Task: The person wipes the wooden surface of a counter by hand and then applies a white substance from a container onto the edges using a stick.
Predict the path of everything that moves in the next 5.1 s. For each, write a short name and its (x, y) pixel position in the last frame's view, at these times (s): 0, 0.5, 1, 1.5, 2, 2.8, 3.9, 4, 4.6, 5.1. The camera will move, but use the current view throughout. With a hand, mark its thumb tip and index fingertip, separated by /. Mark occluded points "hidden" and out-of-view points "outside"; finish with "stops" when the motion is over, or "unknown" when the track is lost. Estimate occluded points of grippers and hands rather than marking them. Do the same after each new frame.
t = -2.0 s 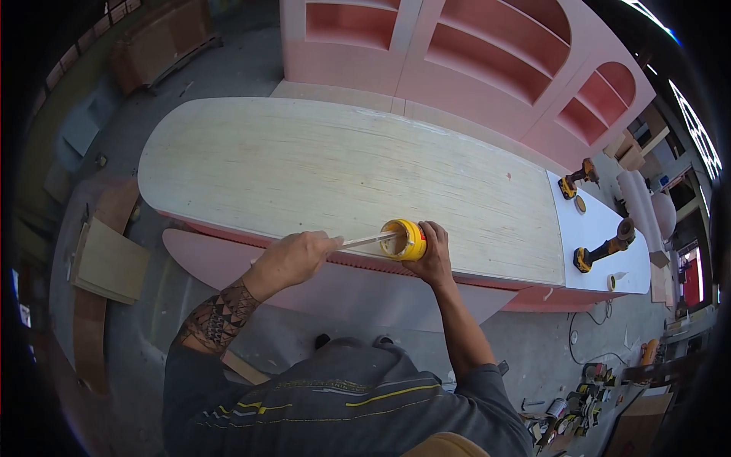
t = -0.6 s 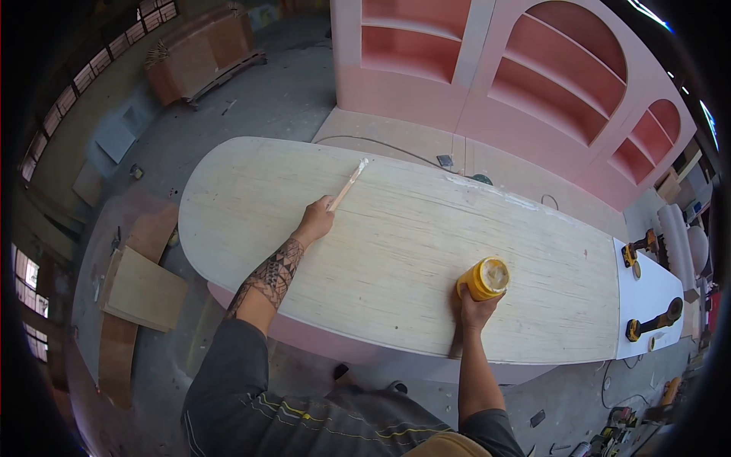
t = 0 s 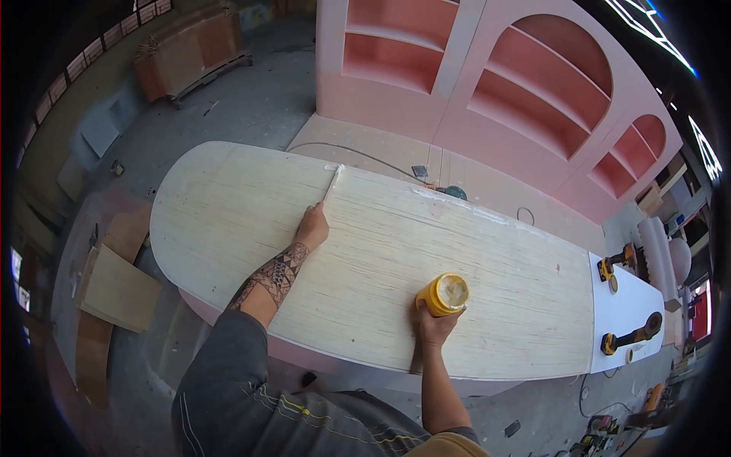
flat wooden stick: (329, 191) (351, 196) (372, 201) (396, 208) (317, 186) (300, 187) (317, 191) (308, 186) (282, 177) (268, 173)
left hand: (318, 215)/(320, 205) (340, 222)/(341, 214) (362, 227)/(363, 219) (384, 231)/(387, 221) (313, 214)/(312, 199) (293, 208)/(297, 198) (303, 211)/(308, 200) (296, 208)/(301, 198) (274, 198)/(278, 190) (262, 195)/(264, 186)

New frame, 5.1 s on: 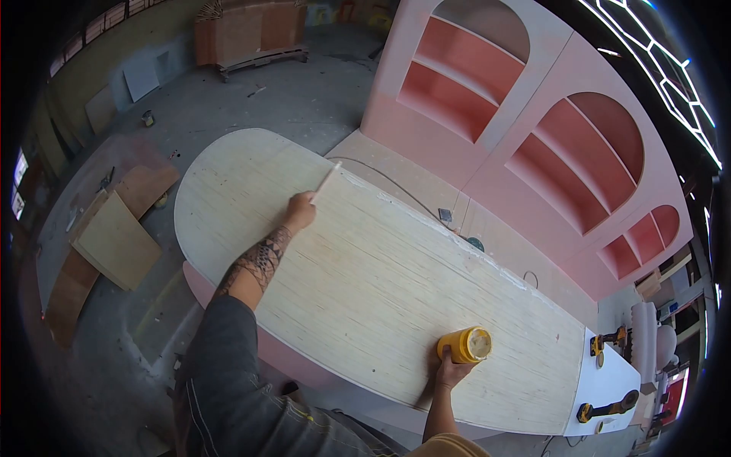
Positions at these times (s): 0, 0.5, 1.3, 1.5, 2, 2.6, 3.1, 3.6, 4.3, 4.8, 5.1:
yellow plastic jar: (466, 346) (465, 347) (466, 345) (467, 344) (377, 357) (191, 307) (206, 241) (226, 202) (222, 199) (229, 204) (226, 206)
flat wooden stick: (323, 184) (307, 178) (344, 257) (347, 310) (298, 380) (132, 324) (120, 242) (132, 185) (129, 157) (159, 137) (197, 128)
left hand: (312, 204)/(315, 196) (299, 194)/(301, 189) (326, 290)/(327, 275) (322, 341)/(323, 327) (253, 381)/(260, 370) (117, 324)/(119, 321) (102, 264)/(110, 260) (111, 203)/(119, 196) (112, 168)/(118, 166) (141, 143)/(147, 142) (182, 123)/(189, 124)
right hand: (447, 346)/(473, 343) (447, 346)/(475, 344) (448, 347)/(476, 344) (449, 349)/(478, 345) (369, 370)/(401, 349) (193, 319)/(195, 286) (189, 252)/(218, 239) (209, 203)/(238, 208) (212, 190)/(231, 210) (221, 196)/(235, 214) (218, 199)/(228, 214)

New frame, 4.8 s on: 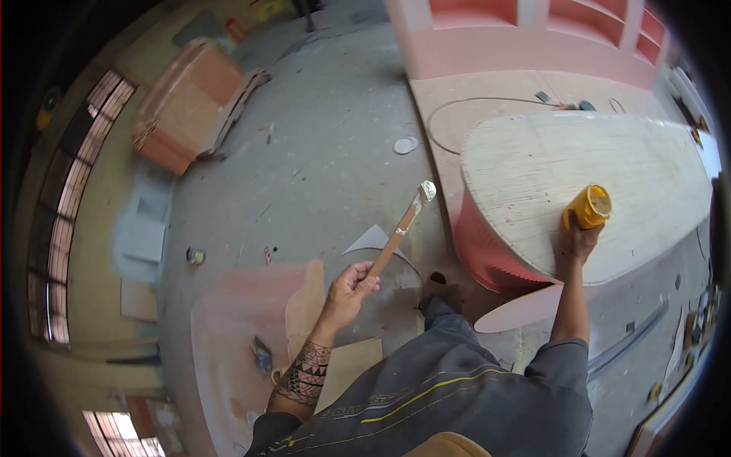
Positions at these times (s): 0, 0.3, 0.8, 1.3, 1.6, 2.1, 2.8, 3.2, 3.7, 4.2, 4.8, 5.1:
flat wooden stick: (396, 236) (449, 173) (499, 121) (519, 103) (533, 97) (531, 96) (512, 98) (499, 99) (486, 99) (532, 93) (498, 96) (495, 90)
left hand: (372, 276)/(374, 264) (418, 185)/(423, 178) (475, 113)/(482, 110) (499, 90)/(506, 91) (515, 86)/(521, 88) (512, 83)/(518, 86) (492, 84)/(498, 86) (476, 83)/(484, 85) (468, 80)/(476, 83) (512, 79)/(517, 81) (476, 79)/(486, 82) (473, 76)/(482, 79)
right hand: (572, 209)/(597, 211) (572, 215)/(595, 215) (571, 216)/(594, 216) (566, 197)/(586, 221) stops

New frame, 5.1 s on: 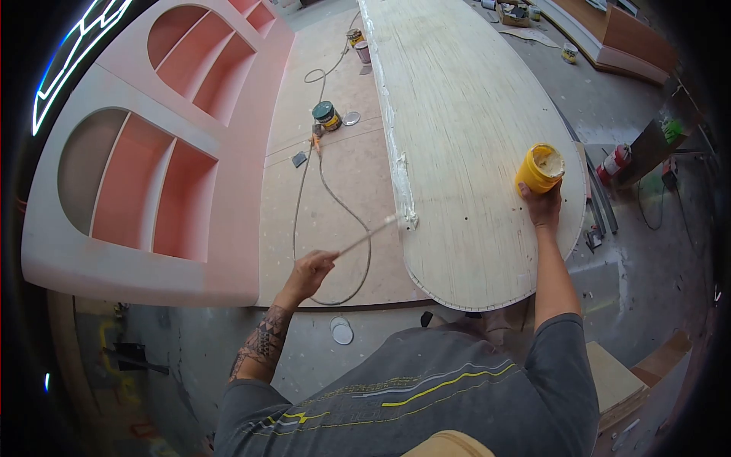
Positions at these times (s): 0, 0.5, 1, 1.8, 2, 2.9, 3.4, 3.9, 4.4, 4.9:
flat wooden stick: (360, 240) (369, 184) (377, 248) (374, 255) (372, 277) (372, 273) (374, 262) (387, 273) (390, 299) (408, 310)
left hand: (333, 265)/(339, 253) (347, 206)/(348, 197) (345, 273)/(351, 261) (347, 285)/(352, 273) (347, 304)/(353, 293) (346, 300)/(351, 289) (356, 298)/(356, 286) (357, 301)/(361, 289) (370, 327)/(373, 316) (379, 336)/(379, 324)

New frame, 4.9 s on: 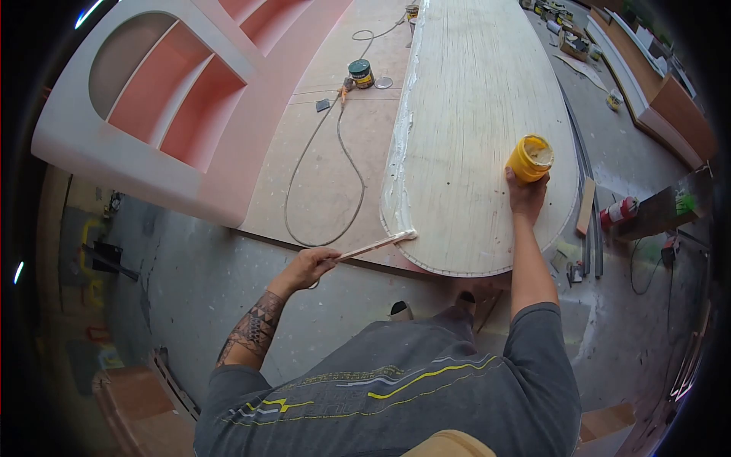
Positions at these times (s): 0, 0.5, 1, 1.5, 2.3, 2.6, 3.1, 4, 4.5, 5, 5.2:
yellow plastic jar: (530, 159) (527, 159) (525, 158) (527, 159) (528, 158) (527, 159) (527, 157) (526, 158) (523, 157) (518, 153) (523, 143)
flat wooden stick: (368, 248) (355, 236) (358, 221) (365, 255) (351, 235) (355, 241) (365, 238) (387, 288) (380, 285) (411, 296) (392, 280)
left hand: (333, 263)/(338, 252) (329, 258)/(332, 247) (336, 248)/(336, 238) (335, 275)/(338, 264) (328, 262)/(332, 251) (329, 264)/(333, 253) (343, 264)/(344, 254) (358, 315)/(362, 303) (366, 319)/(366, 306) (408, 333)/(403, 321) (391, 315)/(384, 304)
right hand: (506, 169)/(541, 167) (506, 173)/(541, 165) (505, 174)/(541, 165) (505, 173)/(541, 164) (505, 171)/(541, 164) (506, 171)/(542, 164) (505, 172)/(542, 163) (504, 172)/(541, 163) (506, 178)/(539, 165) (510, 177)/(529, 148) (514, 164)/(530, 140)

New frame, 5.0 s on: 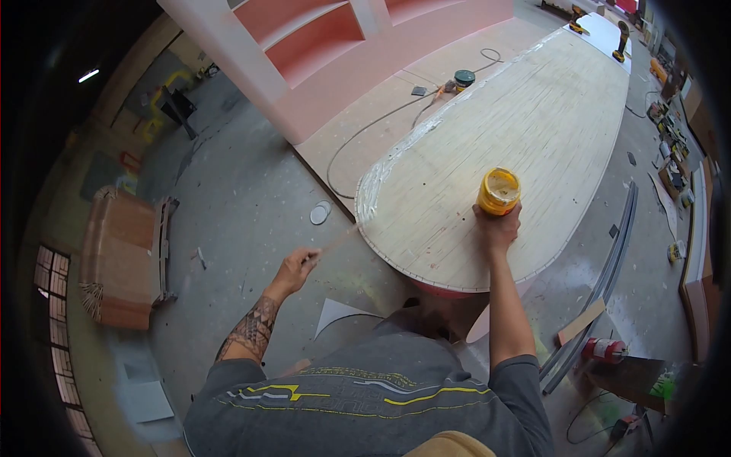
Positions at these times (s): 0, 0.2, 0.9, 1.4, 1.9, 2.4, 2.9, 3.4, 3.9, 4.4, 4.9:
yellow plastic jar: (498, 193) (508, 187) (537, 186) (536, 185) (538, 187) (534, 184) (529, 179) (532, 178) stops
flat wooden stick: (336, 241) (333, 221) (341, 227) (379, 155) (406, 104) (431, 102) (376, 156) (345, 251) (359, 281) (351, 270) (359, 280)
left hand: (314, 264)/(317, 253) (314, 244)/(316, 234) (317, 248)/(322, 237) (354, 173)/(358, 164) (391, 104)/(392, 105) (425, 92)/(423, 94) (353, 147)/(358, 147) (327, 277)/(330, 261) (342, 309)/(346, 294) (335, 296)/(340, 281) (339, 308)/(344, 294)
right hand: (476, 208)/(515, 197) (487, 200)/(520, 189) (515, 190)/(548, 184) stops

